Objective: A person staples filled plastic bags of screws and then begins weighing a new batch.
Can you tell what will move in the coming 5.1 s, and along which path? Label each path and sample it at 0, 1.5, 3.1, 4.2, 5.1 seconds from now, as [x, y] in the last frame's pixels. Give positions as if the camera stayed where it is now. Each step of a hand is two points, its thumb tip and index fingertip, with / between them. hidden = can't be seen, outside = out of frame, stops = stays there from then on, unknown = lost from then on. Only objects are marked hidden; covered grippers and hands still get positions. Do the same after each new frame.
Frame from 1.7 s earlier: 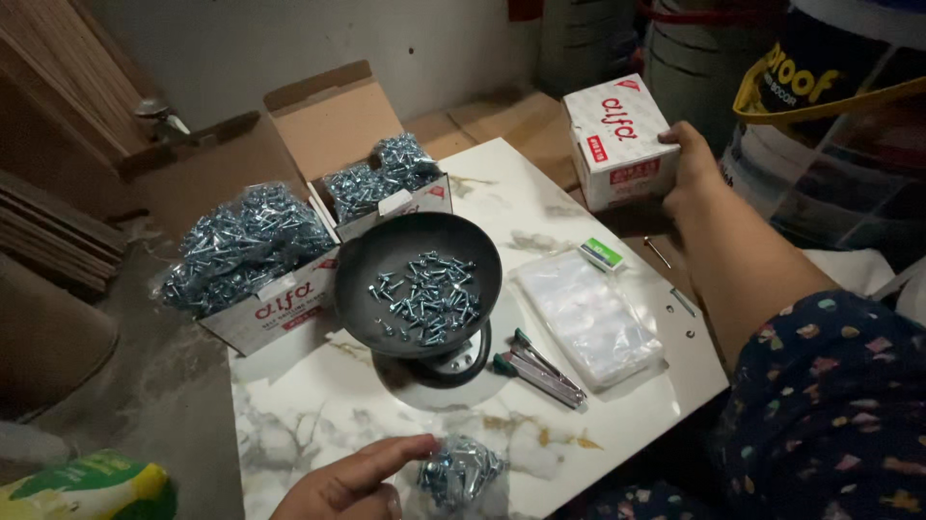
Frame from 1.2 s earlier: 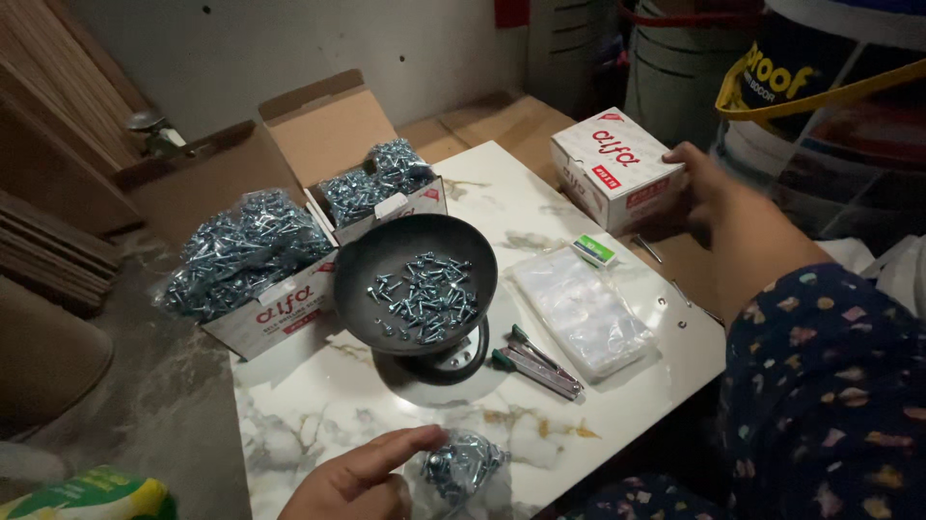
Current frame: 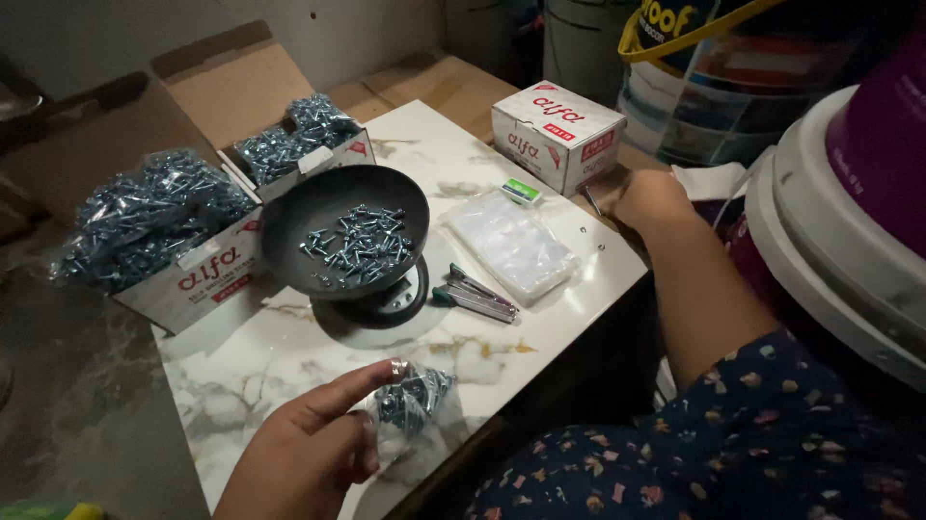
white alfa box of loose screws: [557, 137] [557, 137] [558, 136] [600, 153] [607, 153]
left hand: [365, 429]/[397, 365] [382, 434]/[404, 370] [387, 430]/[410, 374] unknown
right hand: [611, 209]/[627, 210] [572, 196]/[562, 192] [550, 154]/[585, 108] [601, 180]/[621, 133] [581, 183]/[585, 159]

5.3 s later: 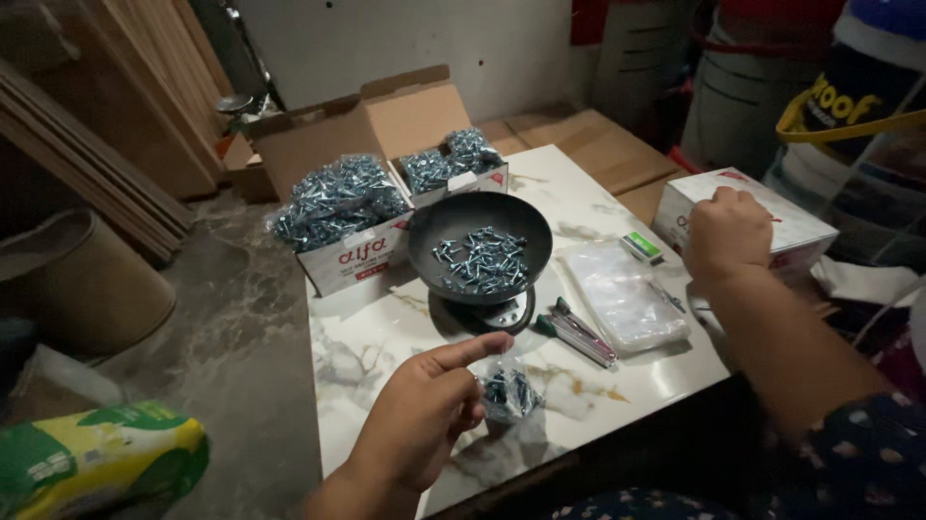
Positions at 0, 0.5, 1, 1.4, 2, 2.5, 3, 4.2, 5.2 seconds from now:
small plastic bag of screws: [508, 394] [507, 394] [509, 398] [517, 408] [515, 401] [515, 403] [513, 402] [517, 405] [490, 400]
left hand: [473, 390]/[511, 344] [472, 400]/[511, 353] [476, 406]/[511, 355] [485, 415]/[521, 368] [485, 413]/[518, 360] [483, 412]/[512, 361] [480, 411]/[512, 363] [480, 413]/[514, 370] [460, 351]/[499, 331]
right hand: [708, 230]/[710, 221] [710, 230]/[710, 218] [696, 227]/[699, 213] [688, 256]/[688, 234] [723, 215]/[746, 208] [710, 210]/[744, 197] [830, 115]/[817, 105] [828, 148]/[838, 86] [505, 373]/[530, 359]

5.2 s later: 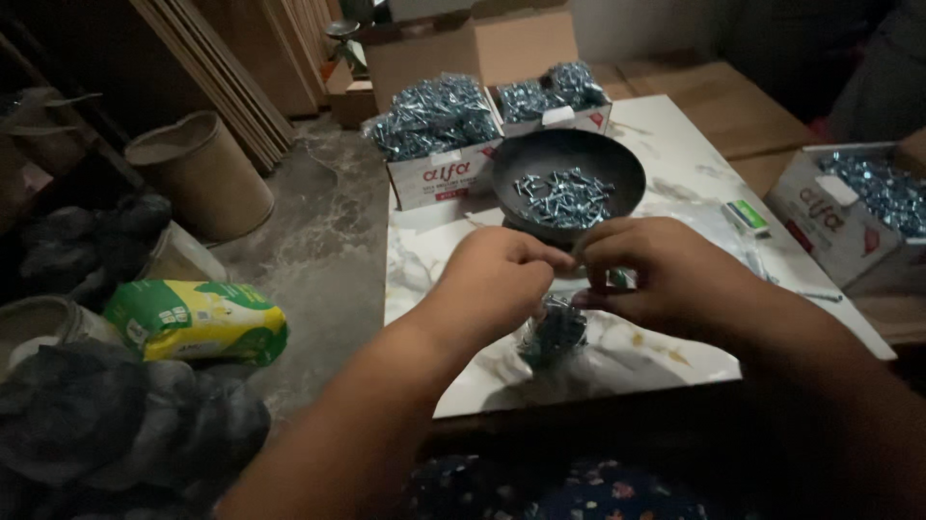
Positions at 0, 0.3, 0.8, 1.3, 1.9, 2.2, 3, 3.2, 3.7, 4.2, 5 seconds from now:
small plastic bag of screws: [554, 326] [566, 320] [566, 324] [571, 326] [577, 336] [574, 333] [568, 341] [574, 345] [565, 348] [573, 336] [572, 333]
metal stapler with green tips: [619, 277] [619, 277] [619, 277] [619, 277] [619, 277] [619, 277] [619, 277] [619, 277] [619, 277] [641, 276] [696, 269]
left hand: [535, 273]/[577, 264] [574, 311]/[548, 246] [565, 277]/[568, 267] [562, 271]/[563, 262] [559, 315]/[568, 305] [560, 308]/[568, 295] [555, 309]/[561, 298] [547, 313]/[563, 306] [557, 316]/[555, 305] [551, 311]/[559, 311] [551, 314]/[557, 312]
right hand: [575, 305]/[604, 296] [580, 299]/[590, 292] [583, 297]/[595, 288] [580, 299]/[577, 297] [571, 306]/[559, 291] [582, 312]/[575, 283] [577, 314]/[573, 294] [586, 314]/[575, 309] [578, 316]/[572, 316] [627, 302]/[649, 279] [703, 284]/[705, 245]

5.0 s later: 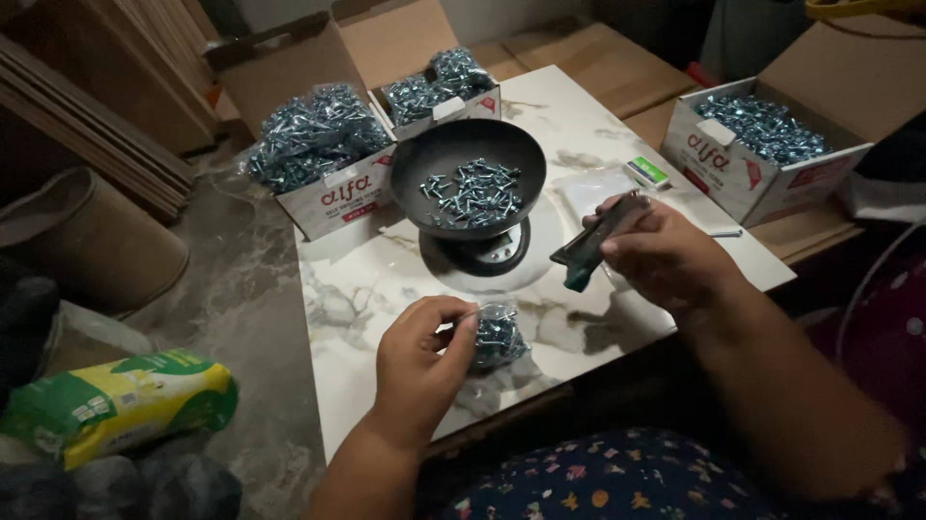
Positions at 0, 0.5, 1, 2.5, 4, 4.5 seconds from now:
small plastic bag of screws: [495, 335] [496, 334] [496, 333] [491, 328] [399, 88] [395, 83]
metal stapler with green tips: [599, 240] [508, 283] [490, 288] [553, 259] [562, 289] [562, 289]
left hand: [469, 321]/[475, 317] [471, 319]/[473, 318] [470, 314]/[466, 312] [515, 362]/[490, 304] [435, 310]/[432, 287] [463, 326]/[470, 307]
right hand: [609, 253]/[603, 214] [515, 302]/[500, 271] [489, 304]/[475, 281] [544, 273]/[547, 249] [410, 88]/[392, 59] [584, 26]/outside

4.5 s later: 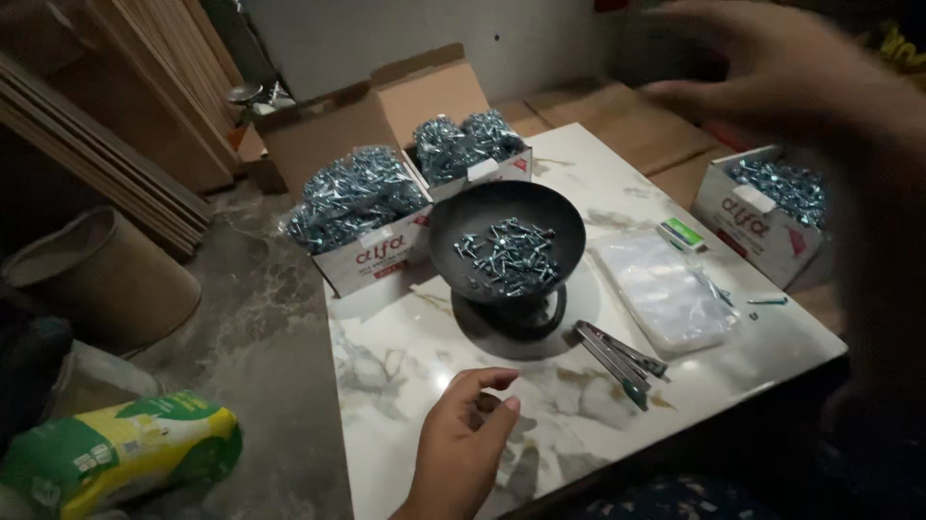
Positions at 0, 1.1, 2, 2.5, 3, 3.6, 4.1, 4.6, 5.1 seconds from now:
left hand: [512, 400]/[517, 376] [509, 436]/[514, 421] [515, 449]/[519, 430] [508, 338]/[468, 321] [499, 339]/[442, 276] [497, 342]/[451, 275] [498, 352]/[447, 289] [499, 455]/[472, 398] [494, 452]/[472, 408]
right hand: [645, 104]/[648, 28] [787, 162]/[798, 184] [798, 133]/[833, 151] [792, 149]/[806, 167] [736, 175]/[726, 168] [585, 309]/[582, 287] [621, 284]/[606, 280] [747, 179]/[767, 170] [775, 163]/[792, 188]

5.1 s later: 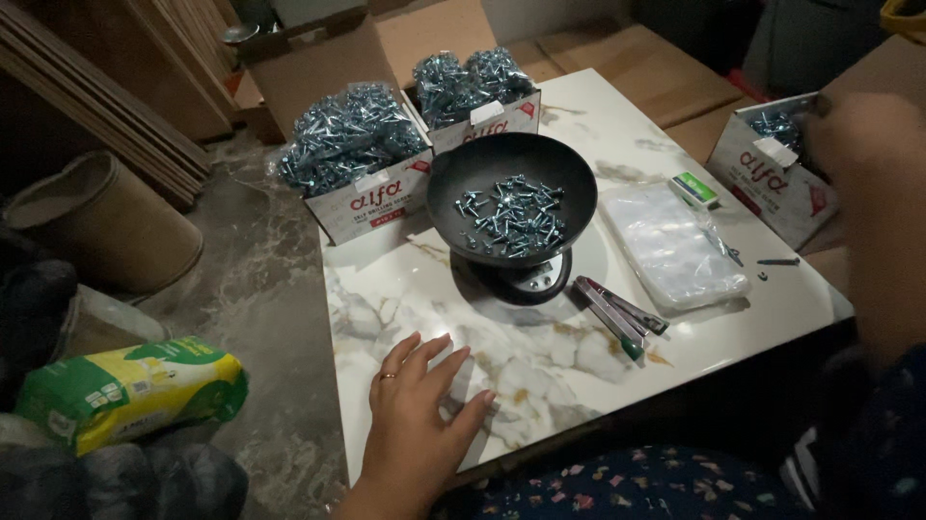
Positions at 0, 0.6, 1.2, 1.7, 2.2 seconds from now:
left hand: [489, 398]/[469, 356] [488, 397]/[469, 354] [487, 396]/[467, 352] [489, 394]/[469, 352] [403, 417]/[387, 373]
right hand: [807, 114]/[822, 143] [833, 75]/[851, 95] [484, 143]/[503, 166] [475, 212]/[483, 197] [574, 125]/[563, 118]

